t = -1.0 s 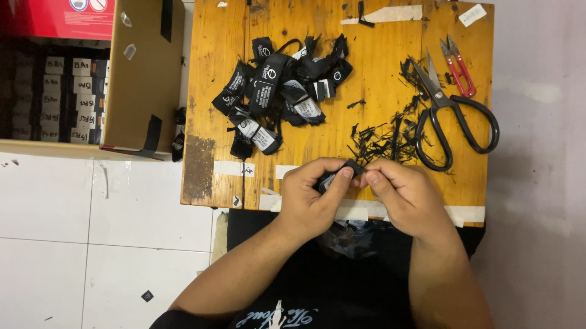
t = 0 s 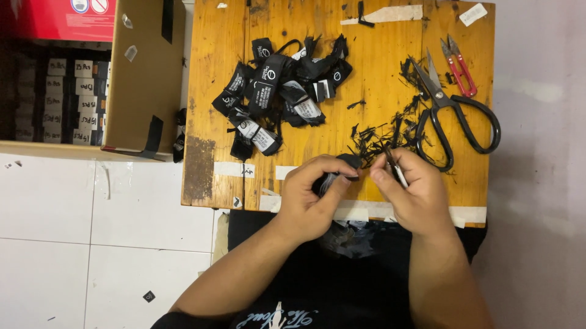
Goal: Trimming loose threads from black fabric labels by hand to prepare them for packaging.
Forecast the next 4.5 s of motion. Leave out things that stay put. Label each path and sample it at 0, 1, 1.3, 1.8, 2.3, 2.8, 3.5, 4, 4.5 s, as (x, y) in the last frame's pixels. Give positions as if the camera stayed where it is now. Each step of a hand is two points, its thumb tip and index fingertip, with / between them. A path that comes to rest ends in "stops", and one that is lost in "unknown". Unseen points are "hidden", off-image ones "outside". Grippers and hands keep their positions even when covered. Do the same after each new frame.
black fabric label: (337, 172) (348, 173) (347, 174) (347, 175) (339, 176) (339, 176) (344, 177) (346, 179) (345, 188)
small silver and black thread snips: (396, 168) (396, 169) (395, 169) (392, 167) (397, 167) (385, 179) (395, 178) stops
left hand: (346, 174)/(354, 176) (351, 174)/(351, 166) (351, 172)/(357, 176) (353, 176)/(354, 182) (348, 172)/(348, 174) (347, 173)/(350, 165) (358, 179)/(355, 158) (356, 181)/(354, 180) (362, 186)/(364, 182)
right hand: (376, 169)/(372, 168) (376, 174)/(374, 168) (377, 171)/(370, 173) (371, 164)/(367, 164) (378, 173)/(372, 161) (362, 189)/(364, 172) (369, 180)/(370, 174) stops

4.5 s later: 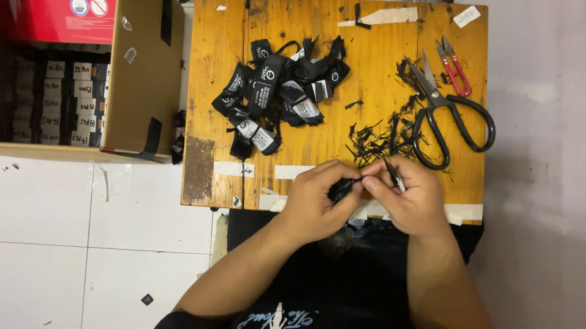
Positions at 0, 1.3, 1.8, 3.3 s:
black fabric label: (343, 186) (326, 168) stops
small silver and black thread snips: (394, 175) (365, 171) (364, 171) (360, 170)
left hand: (360, 184)/(362, 181) (336, 163)/(335, 159) (335, 164)/(336, 160) (332, 164)/(333, 164)
right hand: (365, 180)/(367, 173) (375, 172)/(356, 183) (373, 173)/(353, 184) (369, 174)/(352, 185)

